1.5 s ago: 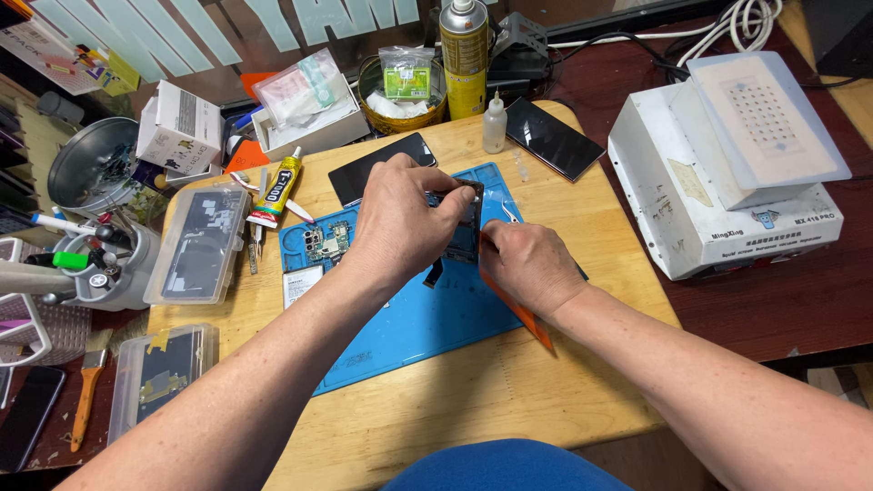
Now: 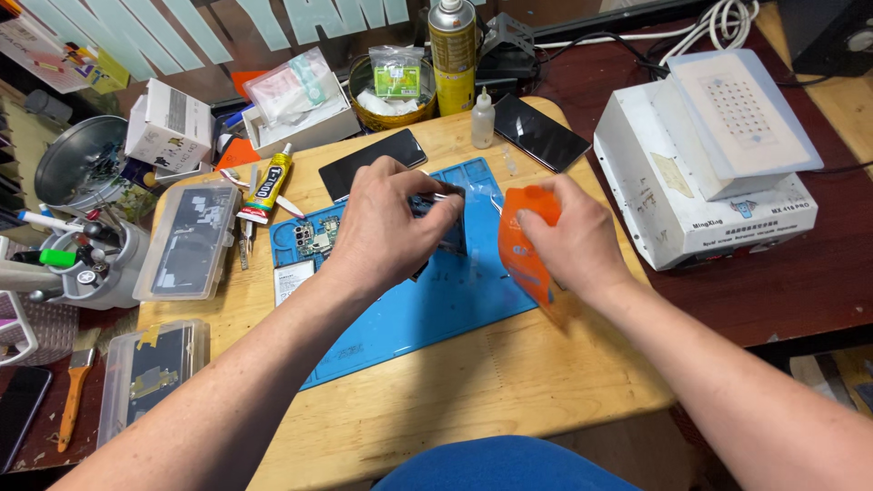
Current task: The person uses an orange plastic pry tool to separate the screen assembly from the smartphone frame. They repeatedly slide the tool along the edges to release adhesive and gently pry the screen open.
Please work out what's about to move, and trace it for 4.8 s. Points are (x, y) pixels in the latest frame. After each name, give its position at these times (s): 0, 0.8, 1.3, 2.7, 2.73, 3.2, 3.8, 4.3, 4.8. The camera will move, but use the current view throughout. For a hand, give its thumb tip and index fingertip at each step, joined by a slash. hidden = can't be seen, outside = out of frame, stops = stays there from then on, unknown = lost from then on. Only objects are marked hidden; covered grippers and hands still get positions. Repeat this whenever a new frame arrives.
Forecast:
orange plastic pry sheet: (527, 248) (530, 254) (521, 264) (503, 328) (502, 328) (501, 332) (495, 322) (499, 339) (508, 335)
left hand: (457, 206)/(439, 196) (425, 242)/(432, 216) (431, 240)/(434, 200) (444, 246)/(442, 198) stops
right hand: (521, 211)/(537, 187) (514, 212)/(508, 193) (449, 209)/(454, 207) (467, 245)/(476, 246) (466, 245)/(475, 246) (468, 247)/(479, 250) (465, 243)/(476, 247) (469, 252)/(466, 243) (469, 243)/(482, 252)

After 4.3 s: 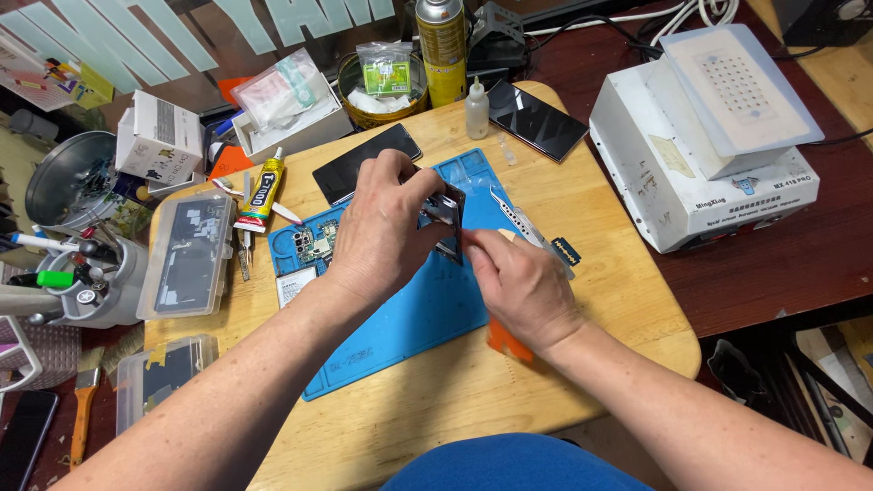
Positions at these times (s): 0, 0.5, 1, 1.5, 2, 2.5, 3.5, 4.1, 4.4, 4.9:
orange plastic pry sheet: (505, 333) (516, 328) (500, 314) (501, 312) (498, 317) (520, 306) (517, 324) stops
left hand: (445, 237)/(442, 191) (443, 236)/(440, 193) (442, 234)/(438, 193) (444, 236)/(434, 193) (443, 233)/(437, 194) (443, 242)/(445, 192) (459, 210)/(446, 202) stops
right hand: (469, 247)/(466, 238) (468, 237)/(482, 245) (465, 235)/(476, 243) (469, 244)/(482, 252) (469, 245)/(479, 252) (477, 249)/(491, 253) (472, 251)/(477, 253) stops

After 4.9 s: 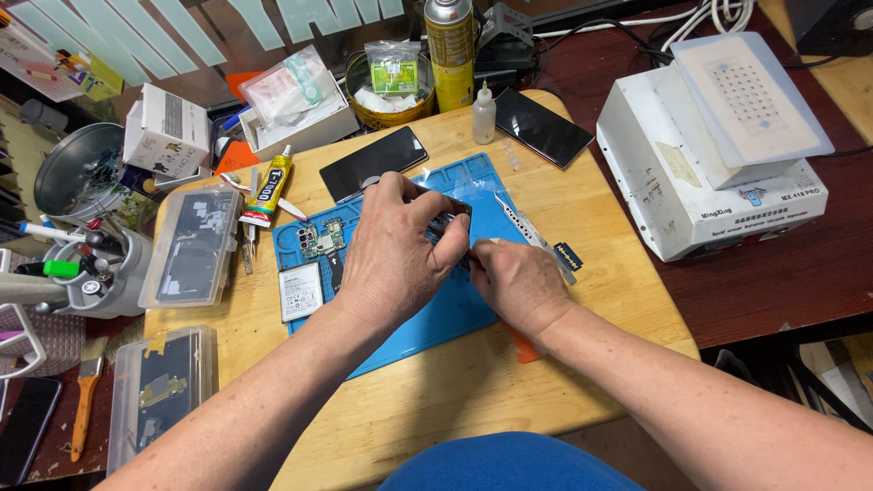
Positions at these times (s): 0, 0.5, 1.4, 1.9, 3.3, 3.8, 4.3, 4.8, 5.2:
smartphone frame with screen assembly: (452, 228) (449, 229) (401, 239) (394, 239) (397, 239) (375, 259) (411, 247) (415, 247) (418, 246)
orange plastic pry sheet: (522, 344) (564, 233) (549, 242) stops
small translucent dropper bottle: (483, 117) (483, 117) (479, 182) (457, 237) (409, 243) (444, 132) (432, 127) stops
left hand: (464, 222)/(451, 214) (466, 218)/(453, 212) (360, 216)/(357, 217) (344, 221)/(351, 229) (353, 217)/(355, 225) (379, 248)/(367, 233) (413, 269)/(411, 242) (421, 267)/(408, 231) (419, 264)/(410, 226)
right hand: (474, 264)/(478, 262) (532, 182)/(546, 133) (488, 190)/(477, 143) (478, 246)/(468, 215) (462, 220)/(465, 205) (472, 128)/(478, 101) (469, 146)/(479, 112) (420, 223)/(430, 235) (426, 220)/(437, 220)

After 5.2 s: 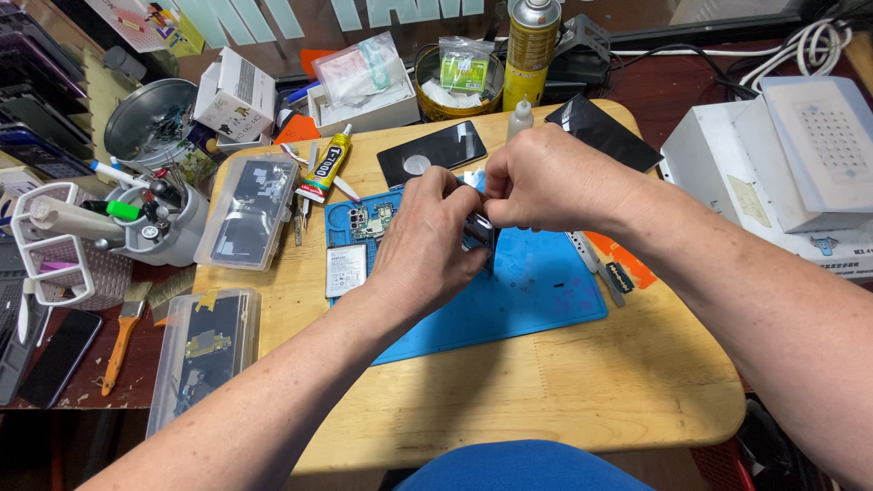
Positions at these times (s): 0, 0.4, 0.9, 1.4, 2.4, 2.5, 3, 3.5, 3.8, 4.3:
left hand: (479, 249)/(477, 210) (480, 250)/(478, 213) (480, 246)/(479, 206) (490, 257)/(474, 208) (486, 252)/(475, 210) (487, 252)/(475, 207) (482, 248)/(477, 206) (475, 237)/(478, 204) (475, 238)/(480, 202) (473, 226)/(482, 204)
right hand: (494, 207)/(504, 209) (498, 203)/(504, 200) (495, 200)/(501, 195) (492, 206)/(499, 202) (494, 201)/(495, 190) (494, 199)/(495, 189) (494, 201)/(493, 189) (492, 205)/(495, 188) (495, 199)/(496, 187) (499, 197)/(505, 189)

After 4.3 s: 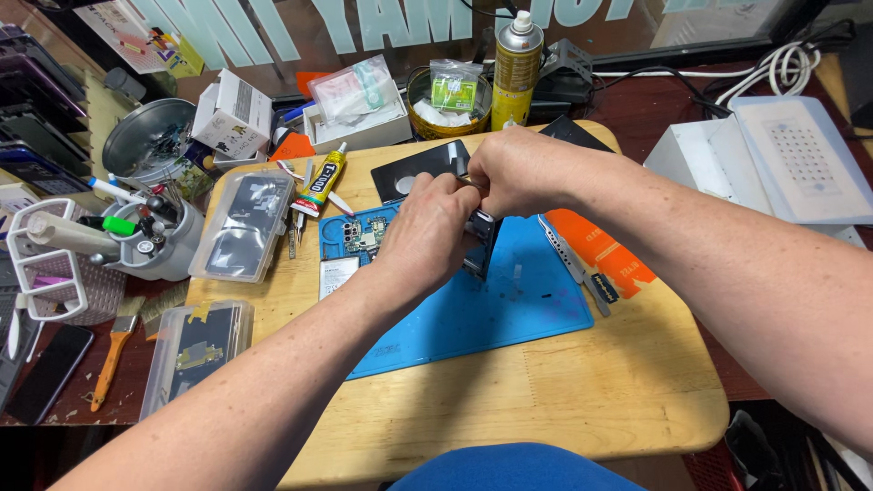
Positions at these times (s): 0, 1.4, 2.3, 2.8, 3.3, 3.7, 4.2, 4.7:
left hand: (465, 234)/(473, 213) (472, 259)/(471, 211) (477, 257)/(471, 214) (492, 259)/(466, 221) (484, 252)/(470, 220) (481, 250)/(470, 222) stops
right hand: (489, 206)/(494, 198) (480, 218)/(491, 215) (477, 222)/(487, 218) (475, 224)/(482, 216) (479, 220)/(485, 214) (478, 219)/(484, 214) (480, 219)/(486, 213) (478, 219)/(478, 217)

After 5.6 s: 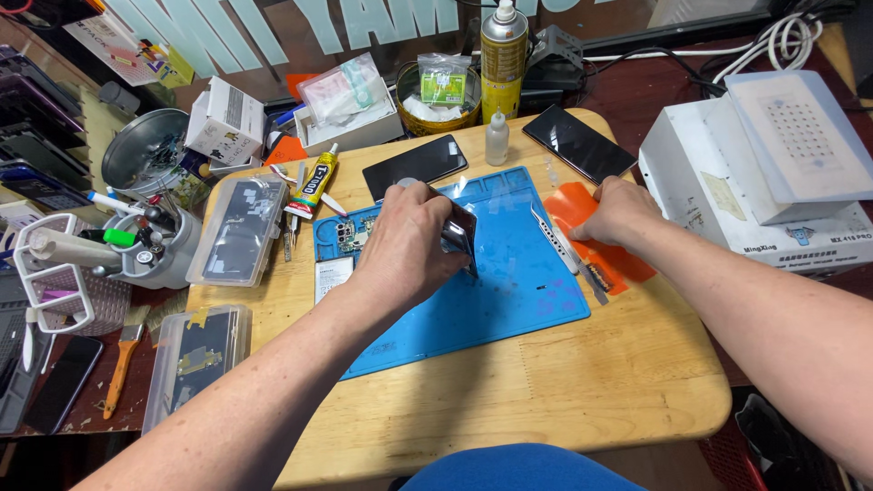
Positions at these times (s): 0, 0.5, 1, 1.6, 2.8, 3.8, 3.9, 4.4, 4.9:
orange plastic pry sheet: (595, 239) (554, 263) (518, 296) (510, 356) (500, 350) (500, 360) (496, 360) stops
left hand: (460, 264)/(465, 229) (457, 262)/(466, 226) (460, 265)/(463, 228) (476, 252)/(466, 234) (473, 247)/(467, 228) stops
right hand: (568, 236)/(597, 203) (556, 247)/(556, 225) (513, 281)/(514, 275) (480, 280)/(486, 279) (485, 282)/(486, 282) (485, 286)/(489, 282) (483, 292)/(486, 284) (481, 287)/(484, 280) (480, 283)/(485, 279)

